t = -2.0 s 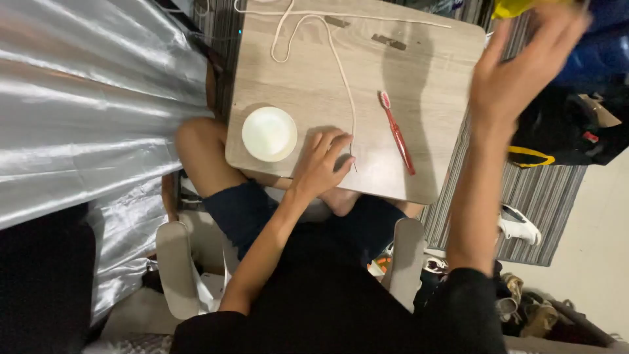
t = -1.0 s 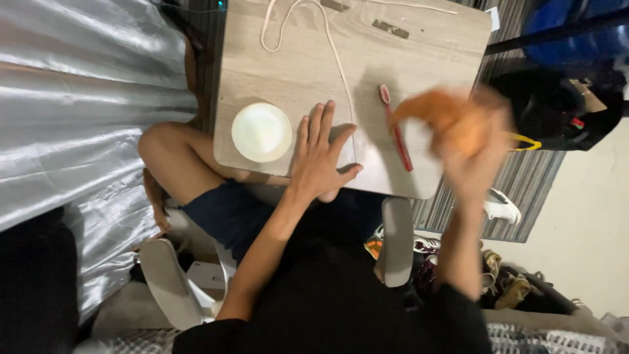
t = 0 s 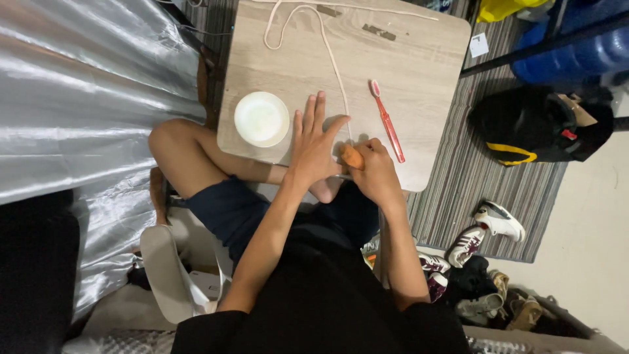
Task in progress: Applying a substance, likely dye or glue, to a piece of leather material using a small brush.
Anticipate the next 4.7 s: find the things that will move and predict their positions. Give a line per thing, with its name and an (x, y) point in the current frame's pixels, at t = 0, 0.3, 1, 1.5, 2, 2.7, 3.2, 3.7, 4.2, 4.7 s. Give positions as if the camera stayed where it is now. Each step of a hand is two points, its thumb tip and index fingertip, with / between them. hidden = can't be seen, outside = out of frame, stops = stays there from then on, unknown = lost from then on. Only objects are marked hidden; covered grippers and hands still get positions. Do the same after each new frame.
orange cloth: (352, 156) (373, 136) (356, 158) (356, 136) (358, 158) (436, 61) (432, 67) stops
red toothbrush: (387, 121) (387, 121) (387, 121) (387, 121) (387, 121) (387, 121) (380, 144) (280, 191) (252, 208) (238, 266)
small white bowl: (261, 119) (261, 119) (261, 119) (261, 119) (261, 119) (261, 119) (261, 119) (254, 134) (251, 165) (265, 168)
left hand: (341, 169)/(349, 119) (353, 169)/(349, 118) (348, 167)/(350, 118) (356, 160)/(350, 118) (352, 166)/(350, 118) (356, 163)/(350, 120) (335, 163)/(324, 140) (289, 141)/(255, 104) (294, 160)/(270, 144) (299, 167)/(283, 159)
right hand: (350, 165)/(351, 154) (369, 146)/(370, 125) (365, 166)/(353, 154) (366, 145)/(354, 128) (365, 162)/(359, 153) (409, 85)/(435, 51) (384, 137)/(394, 135) (326, 157)/(331, 151) (331, 160)/(334, 153) (346, 182)/(347, 179)

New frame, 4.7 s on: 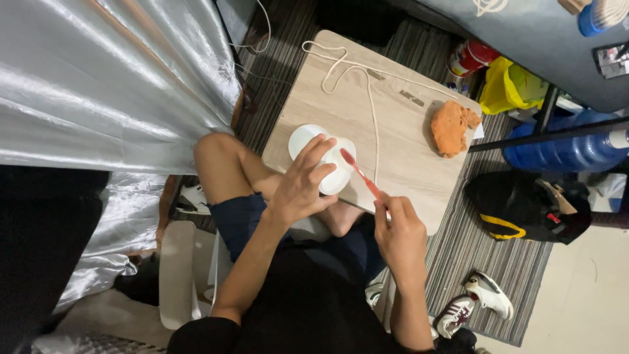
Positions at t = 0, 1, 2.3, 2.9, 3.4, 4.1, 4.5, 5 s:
red toothbrush: (374, 189) (363, 217) (407, 217) (422, 207) (408, 202) (402, 205) (406, 201) (392, 195)
small white bowl: (332, 165) (330, 166) (307, 140) stops
left hand: (338, 183)/(336, 167) (335, 187)/(325, 165) (328, 169)/(305, 145) (376, 191)/(379, 168) (375, 186)/(376, 159) (375, 176)/(374, 149) (365, 177)/(370, 151) (380, 179)/(380, 148)
right hand: (377, 203)/(379, 199) (374, 233)/(373, 225) (409, 228)/(402, 219) (420, 220)/(417, 212) (410, 211)/(402, 205) (407, 211)/(398, 212) (411, 209)/(397, 211) (397, 199)/(391, 203)

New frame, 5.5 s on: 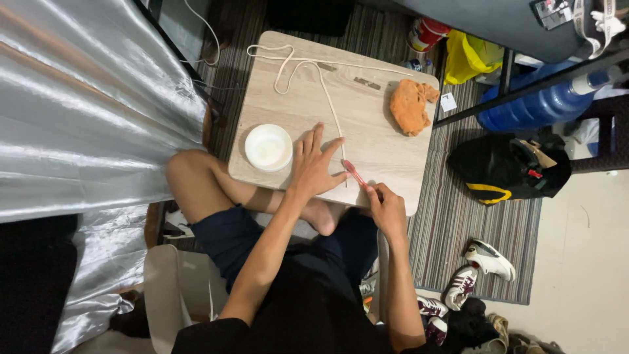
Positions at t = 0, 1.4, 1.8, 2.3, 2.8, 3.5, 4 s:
red toothbrush: (365, 186) (359, 178) (359, 189) (359, 182) (357, 173) (363, 163) (365, 179)
right hand: (369, 187)/(367, 193) (361, 182)/(365, 186) (362, 192)/(365, 194) (360, 186)/(362, 188) (359, 177)/(364, 185) (366, 166)/(374, 170) (369, 183)/(379, 188)

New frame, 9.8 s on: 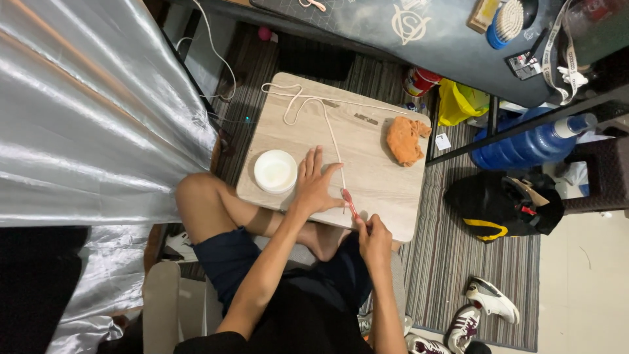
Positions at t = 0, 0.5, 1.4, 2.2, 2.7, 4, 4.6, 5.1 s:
red toothbrush: (355, 214) (355, 205) (355, 201) (353, 193) (355, 211) (360, 218) (355, 209) (353, 204)
right hand: (357, 219)/(366, 229) (357, 208)/(365, 218) (357, 206)/(364, 216) (355, 198)/(363, 206) (357, 215)/(366, 224) (362, 222)/(372, 230) (357, 213)/(367, 222) (355, 209)/(365, 216)

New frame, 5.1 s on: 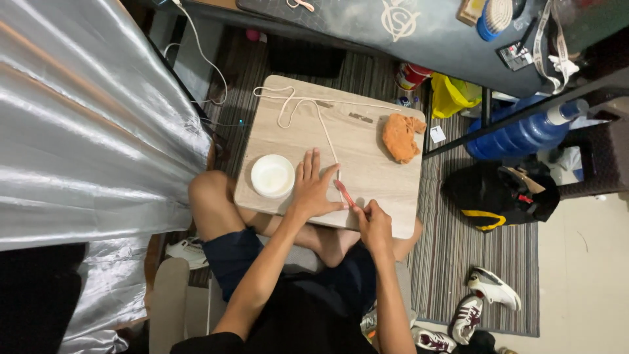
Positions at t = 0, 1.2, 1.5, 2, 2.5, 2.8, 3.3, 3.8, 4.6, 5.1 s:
red toothbrush: (352, 205) (351, 208) (350, 208) (353, 210) (350, 204) (350, 199) (349, 202) (352, 204) (353, 199) (356, 188)
right hand: (354, 209)/(364, 215) (356, 215)/(358, 219) (354, 216)/(358, 220) (357, 216)/(358, 209) (356, 212)/(351, 203) (355, 209)/(351, 200) (354, 212)/(350, 203) (357, 215)/(352, 205) (358, 213)/(352, 199) (366, 200)/(352, 185)

